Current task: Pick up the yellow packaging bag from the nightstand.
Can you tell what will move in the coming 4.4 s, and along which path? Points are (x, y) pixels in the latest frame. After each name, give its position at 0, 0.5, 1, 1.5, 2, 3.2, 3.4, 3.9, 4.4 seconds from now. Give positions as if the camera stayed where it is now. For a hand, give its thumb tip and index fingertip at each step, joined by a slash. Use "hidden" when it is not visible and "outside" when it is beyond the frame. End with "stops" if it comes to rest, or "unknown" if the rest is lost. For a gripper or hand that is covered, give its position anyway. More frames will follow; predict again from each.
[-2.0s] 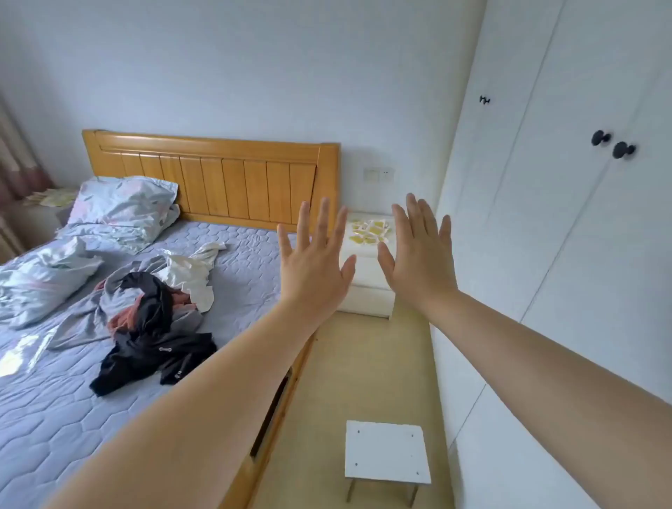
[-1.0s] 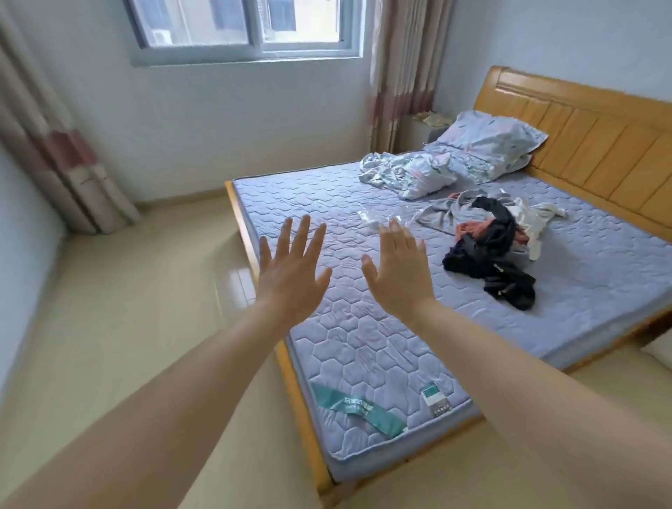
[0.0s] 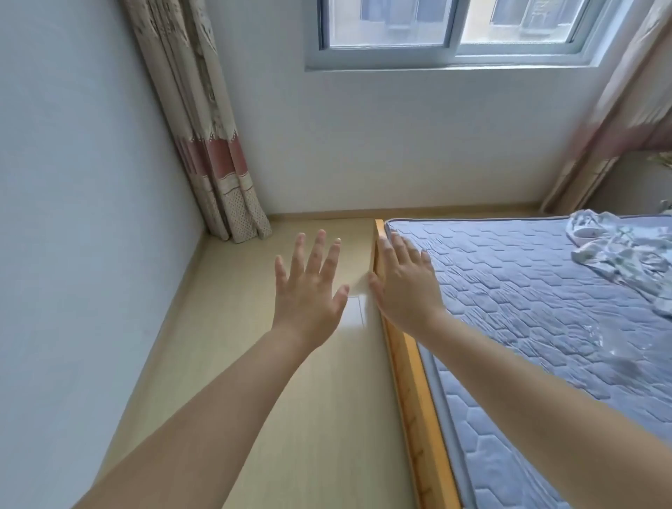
left hand: (345, 280)/(335, 234) (310, 151)/(308, 126) (363, 116)/(364, 98) (396, 97)/(399, 82) (449, 85)/(457, 74) (648, 81)/(664, 71) outside outside outside
right hand: (369, 269)/(383, 238) (325, 146)/(339, 136) (372, 110)/(384, 107) (403, 96)/(413, 99) (456, 86)/(469, 82) (659, 80)/outside outside outside outside

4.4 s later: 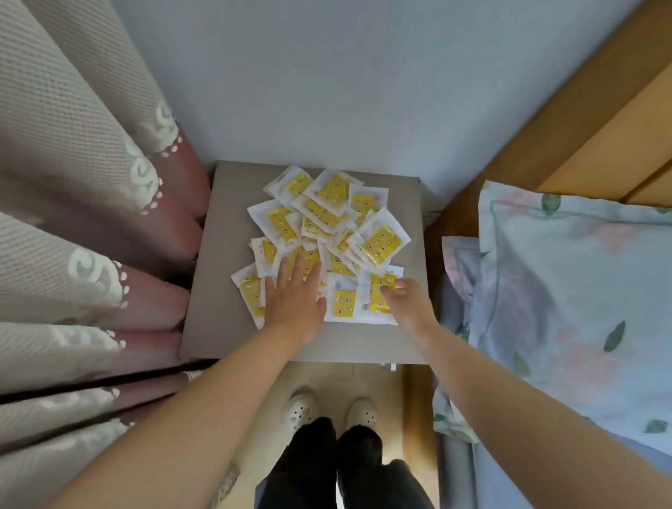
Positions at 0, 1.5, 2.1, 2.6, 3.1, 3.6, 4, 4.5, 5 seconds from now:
bunch of yellow and white packets: (380, 241) (368, 238) (398, 249) (424, 292) (417, 307) (415, 297) (419, 307) (414, 306) (426, 311)
bunch of yellow and white packets: (363, 298) (363, 298) (363, 298) (381, 297) (380, 304) (379, 314) (378, 310) (379, 306) (383, 311)
left hand: (321, 292)/(316, 255) (327, 274)/(305, 240) (343, 288)/(339, 263) (383, 303)/(357, 281) (377, 300)/(380, 296) (371, 313)/(372, 300) (363, 296)/(370, 288) (375, 290)/(376, 291) (376, 307)/(378, 290)
right hand: (382, 285)/(393, 280) (355, 243)/(371, 249) (385, 254)/(391, 251) (411, 297)/(412, 293) (402, 312)/(410, 309) (398, 302)/(404, 296) (406, 312)/(411, 305) (400, 311)/(407, 303) (415, 315)/(413, 307)

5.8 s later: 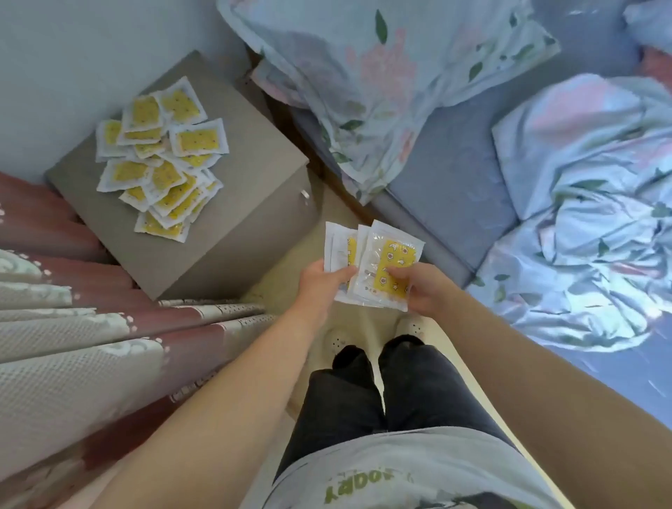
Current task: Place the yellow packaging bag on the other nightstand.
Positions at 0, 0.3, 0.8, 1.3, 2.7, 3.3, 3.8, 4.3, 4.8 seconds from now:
bunch of yellow and white packets: (390, 265) (505, 338) outside outside outside outside outside outside outside
bunch of yellow and white packets: (344, 258) (477, 322) outside outside outside outside outside outside outside
left hand: (357, 269)/(354, 258) (484, 334)/(483, 325) outside outside outside outside outside outside outside
right hand: (386, 275)/(379, 265) (501, 347)/(491, 332) outside outside outside outside outside outside outside

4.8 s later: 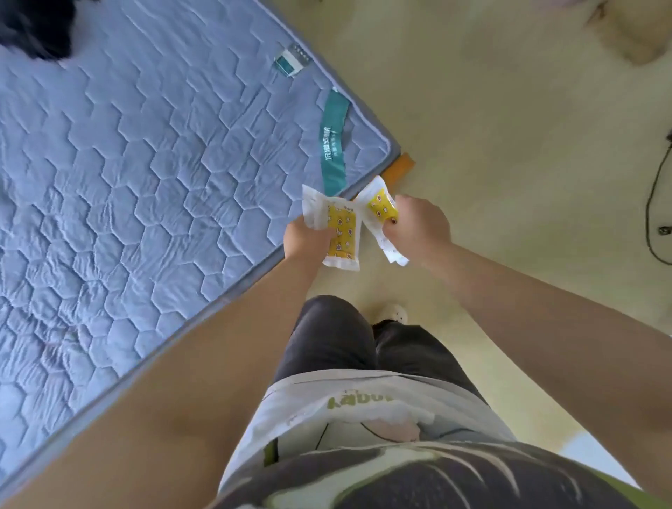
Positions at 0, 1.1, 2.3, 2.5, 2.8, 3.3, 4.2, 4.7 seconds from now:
bunch of yellow and white packets: (381, 215) outside outside outside outside outside outside outside
bunch of yellow and white packets: (335, 229) outside outside outside outside outside outside outside
left hand: (328, 229)/(319, 223) outside outside outside outside outside outside outside
right hand: (395, 219)/(402, 220) outside outside outside outside outside outside outside

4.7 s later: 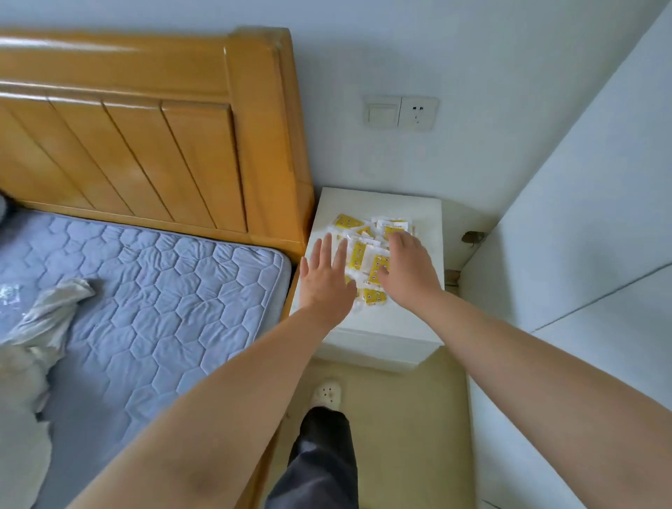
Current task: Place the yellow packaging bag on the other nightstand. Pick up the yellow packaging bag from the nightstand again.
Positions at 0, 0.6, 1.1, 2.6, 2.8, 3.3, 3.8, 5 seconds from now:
left hand: (351, 273)/(340, 234) outside unknown
right hand: (382, 264)/(387, 235) outside unknown

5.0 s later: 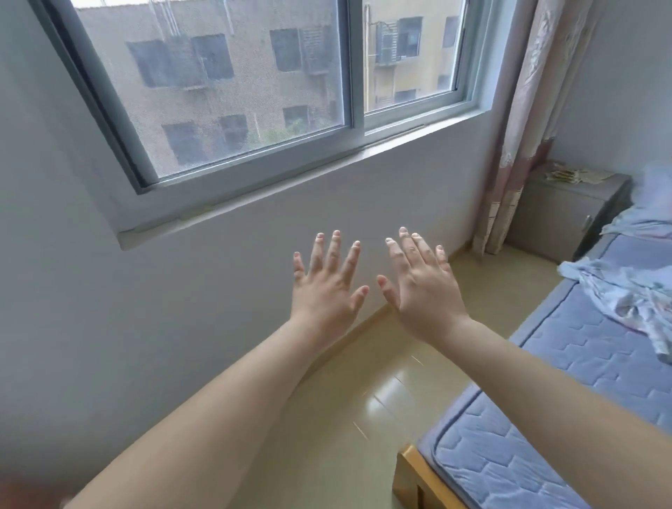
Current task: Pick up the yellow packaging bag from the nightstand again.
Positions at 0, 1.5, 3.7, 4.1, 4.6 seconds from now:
bunch of yellow and white packets: hidden (590, 104) (606, 168) (597, 171) (593, 175)
left hand: (366, 280)/(356, 234) (576, 132)/(582, 118) (578, 172)/(571, 168) stops
right hand: (381, 274)/(392, 241) (589, 127)/(603, 118) (604, 174)/(607, 173) (597, 179)/(604, 178) (592, 182)/(598, 181)

